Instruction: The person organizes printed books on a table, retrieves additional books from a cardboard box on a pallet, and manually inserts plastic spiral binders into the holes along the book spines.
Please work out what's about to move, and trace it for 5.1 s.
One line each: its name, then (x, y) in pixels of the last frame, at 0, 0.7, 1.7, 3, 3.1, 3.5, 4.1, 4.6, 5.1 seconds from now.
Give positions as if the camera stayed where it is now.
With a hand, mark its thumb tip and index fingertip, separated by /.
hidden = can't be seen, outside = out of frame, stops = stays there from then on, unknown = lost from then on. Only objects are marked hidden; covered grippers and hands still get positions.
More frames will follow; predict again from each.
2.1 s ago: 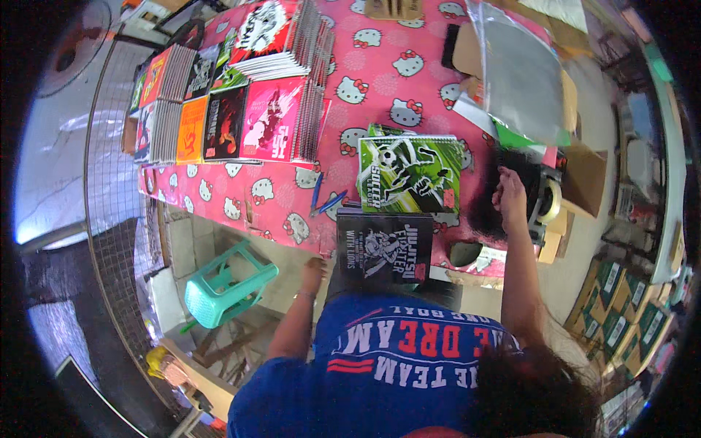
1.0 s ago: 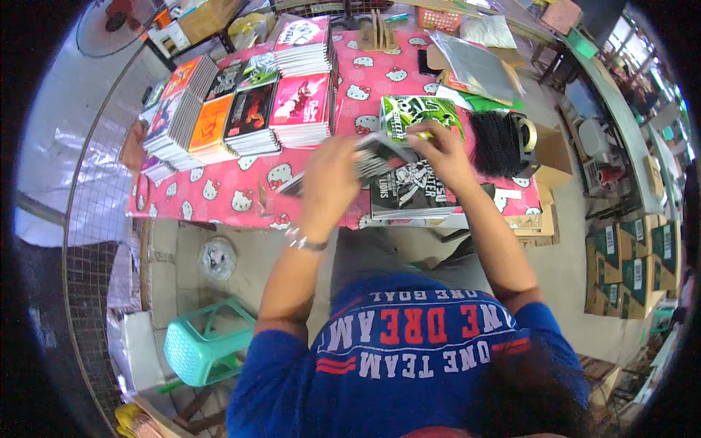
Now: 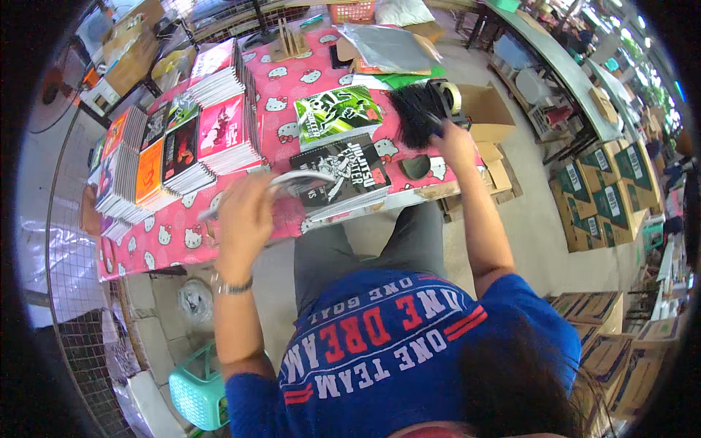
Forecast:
black Jiujitsu notebook: (279, 188) (318, 170) (325, 179) (322, 179) (323, 176) (323, 174) (336, 181) (331, 184) (339, 184)
blue-handled pliers: (437, 127) (455, 163) stops
dark green rubber pad: (415, 166) hidden hidden hidden hidden (400, 153) (403, 162) (361, 161) (358, 164)
black spiral coil: hidden (408, 157) (411, 167) (413, 184) (418, 189) (431, 195) (428, 189) (405, 192) (391, 193)
left hand: (274, 190)/(273, 176) (361, 165)/(353, 157) (368, 173)/(359, 168) (368, 180)/(368, 167) (372, 180)/(370, 166) (355, 178)/(337, 161) (368, 189)/(345, 172) (346, 191)/(322, 170) (339, 189)/(318, 170)
right hand: (434, 141)/(441, 132) (397, 164)/(389, 149) (399, 173)/(387, 159) (388, 165)/(388, 154) (398, 150)/(401, 148) (400, 165)/(405, 149) (410, 176)/(377, 172) (388, 168)/(361, 165) (369, 169)/(347, 165)

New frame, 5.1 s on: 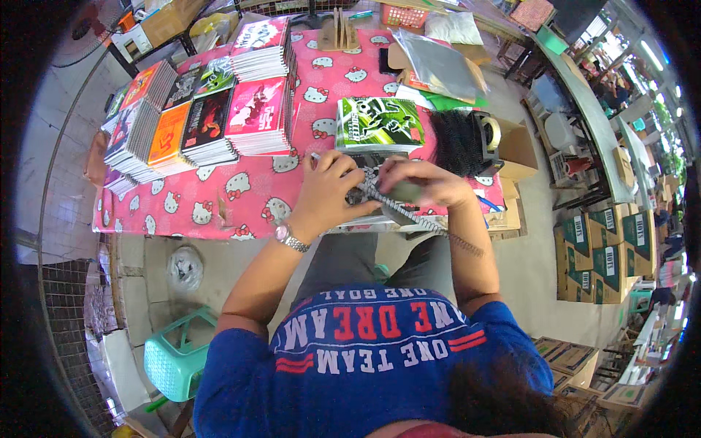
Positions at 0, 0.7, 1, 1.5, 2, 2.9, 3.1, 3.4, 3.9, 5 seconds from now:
black Jiujitsu notebook: (367, 195) (374, 197) (378, 196) (389, 195) (377, 177) (377, 177) (379, 174) (361, 178) (263, 198) (259, 203)
blue-handled pliers: (489, 204) (489, 204) (489, 204) (489, 204) (478, 206) (356, 216) (357, 214) (357, 213) (492, 212) (492, 212)
dark green rubber pad: (404, 191) (392, 170) (371, 169) (407, 165) (442, 203) (442, 203) (442, 203) (442, 203) (442, 203) hidden
black spiral coil: (427, 224) (415, 211) (405, 198) (393, 181) (375, 154) (375, 162) (377, 161) (362, 159) (280, 199) (284, 202)
left hand: (373, 206)/(357, 182) (355, 190)/(342, 171) (346, 186)/(338, 171) (350, 176)/(345, 162) (332, 174)/(327, 166) (324, 190)/(328, 175) (322, 191)/(327, 176) (305, 192)/(303, 183) (259, 198)/(251, 187) (391, 188)/(389, 174)
right hand: (413, 197)/(389, 186) (393, 188)/(370, 175) (386, 178)/(360, 169) (409, 178)/(403, 164) (475, 208)/(487, 197) (347, 227)/(351, 199) (351, 218)/(357, 189) (364, 219)/(363, 200) (468, 168)/(474, 164) (432, 197)/(428, 185)

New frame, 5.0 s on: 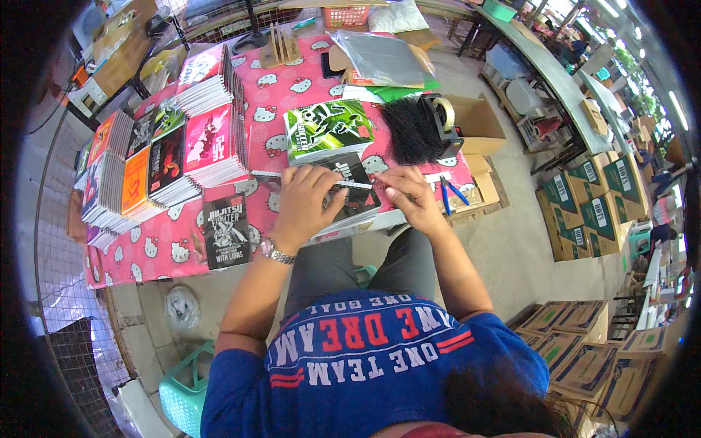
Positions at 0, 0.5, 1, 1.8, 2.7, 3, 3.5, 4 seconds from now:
black Jiujitsu notebook: (313, 188) (319, 190) (320, 189) (313, 192) (317, 190) (319, 189) (330, 196) (337, 194)
dark green rubber pad: hidden hidden hidden (382, 179) (360, 168) (356, 170) (340, 165) (346, 162)
black spiral coil: (403, 191) (407, 197) (401, 205) (424, 213) (389, 208) (380, 199) (376, 198) (367, 189)
left hand: (344, 192)/(338, 178) (351, 190)/(339, 180) (362, 198)/(362, 186) (357, 204)/(338, 189) (348, 199)/(329, 180) (331, 193)/(312, 174) (335, 195)/(314, 177) (313, 183)/(301, 172)
right hand: (388, 192)/(382, 180) (380, 193)/(375, 183) (381, 192)/(377, 172) (395, 187)/(373, 184) (362, 177)/(347, 170) (376, 162)/(341, 163) (343, 178)/(327, 168) (370, 153)/(335, 152)

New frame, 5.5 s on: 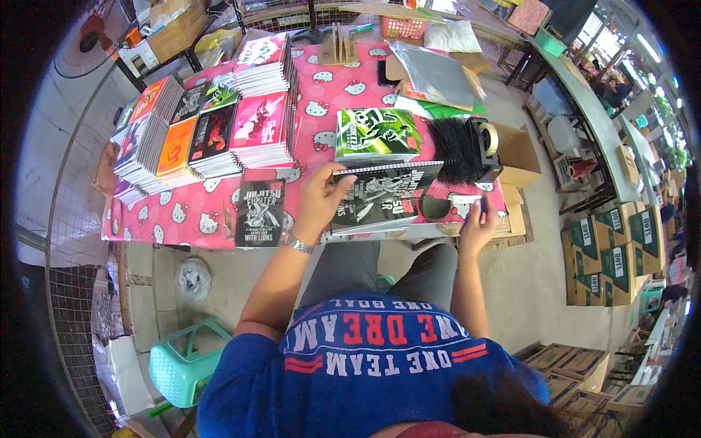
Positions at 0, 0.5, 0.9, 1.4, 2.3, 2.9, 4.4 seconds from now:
black Jiujitsu notebook: (387, 186) (392, 178) (316, 180) (265, 211) stops
black Jiujitsu notebook: (375, 210) (375, 210) (375, 210) (375, 210) (374, 192) (364, 198) (355, 199)
blue-handled pliers: (482, 206) (363, 199) (457, 203) (465, 206) (481, 214) stops
black spiral coil: (388, 168) (392, 162) (313, 176) hidden hidden hidden hidden
black spiral coil: hidden hidden hidden hidden (449, 202) (438, 222) (441, 234)
left hand: (348, 178)/(344, 167) (349, 180)/(351, 174) (273, 174)/(275, 162) (286, 180)/(285, 169) (376, 193)/(382, 182) (396, 210)/(385, 197) (393, 218)/(382, 200)
right hand: (473, 204)/(485, 195) (364, 206)/(370, 185) (448, 205)/(456, 193) (454, 147)/(459, 144) (433, 201)/(430, 187) (419, 220)/(420, 205) (420, 217)/(399, 195)

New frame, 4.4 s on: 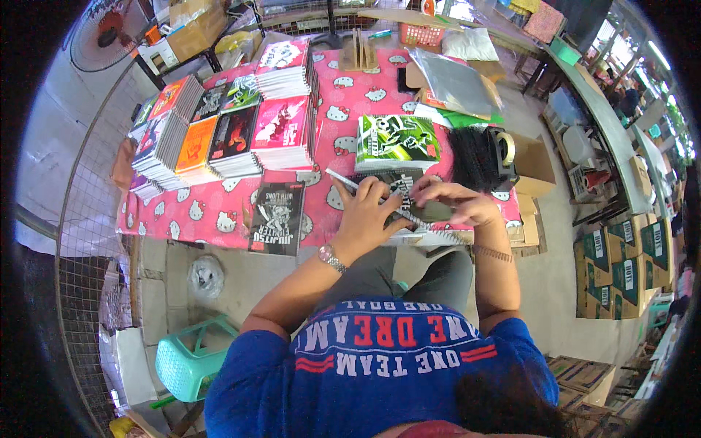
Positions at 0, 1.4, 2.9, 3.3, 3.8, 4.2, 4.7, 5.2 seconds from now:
black Jiujitsu notebook: (372, 204) (366, 212) (382, 221) (384, 213) (383, 184) (384, 184) (384, 183) (273, 203)
blue-handled pliers: (493, 220) (493, 220) (493, 220) (493, 220) (486, 221) (385, 218) (364, 213) (484, 216)
dark green rubber pad: (436, 210) (399, 206) (383, 194) (413, 174) (454, 213) stops
black spiral coil: (455, 240) (431, 228) (397, 224) (383, 198) (379, 166) (382, 166) (383, 168) (302, 204)
left hand: (407, 223)/(397, 206) (374, 216)/(351, 202) (356, 213)/(346, 194) (353, 200)/(340, 185) (348, 190)/(344, 184) (349, 192)/(344, 183) (343, 198)/(344, 186) (244, 226)/(242, 219)
right hand: (435, 223)/(414, 201) (418, 218)/(386, 202) (391, 206)/(363, 188) (408, 187)/(405, 168) (482, 224)/(495, 213) (381, 231)/(389, 202) (362, 225)/(363, 200) (479, 221)/(489, 210)

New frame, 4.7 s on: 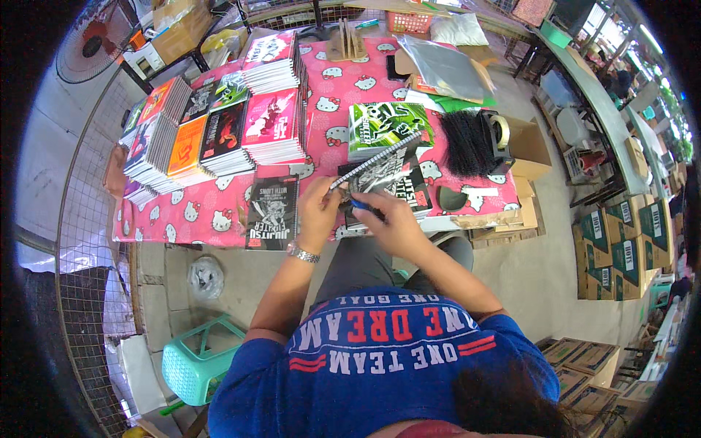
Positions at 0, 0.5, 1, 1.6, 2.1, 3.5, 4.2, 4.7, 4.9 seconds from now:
black Jiujitsu notebook: (379, 173) (268, 199) (273, 211) stops
black Jiujitsu notebook: (399, 194) (399, 194) (399, 194) (399, 194) (385, 190) (369, 184) (364, 185) (354, 183) (367, 188)
blue-handled pliers: (359, 204) (481, 201) hidden hidden (482, 206) (482, 206) (482, 206) (482, 206) hidden
dark green rubber pad: (451, 198) (451, 198) (451, 198) (451, 198) (451, 198) (451, 198) (451, 198) (431, 170) (422, 189)
black spiral coil: (377, 158) (297, 199) (298, 210) stops
black spiral coil: hidden hidden hidden hidden (477, 146) (442, 204) (440, 210) (449, 219) (472, 220)
left hand: (338, 190)/(338, 178) (240, 225)/(238, 218) (272, 258)/(270, 236) (307, 211)/(314, 200) (394, 170)/(393, 158) (402, 200)/(395, 190) (404, 202)/(407, 189) (389, 202)/(376, 186) (402, 208)/(386, 193)
right hand: (359, 217)/(358, 191) (477, 207)/(486, 196) (445, 143)/(450, 138) (453, 139)/(455, 138) (481, 131)/(473, 126) (428, 204)/(420, 191) (423, 196)/(419, 176) (430, 182)/(428, 171) (445, 190)/(416, 182)

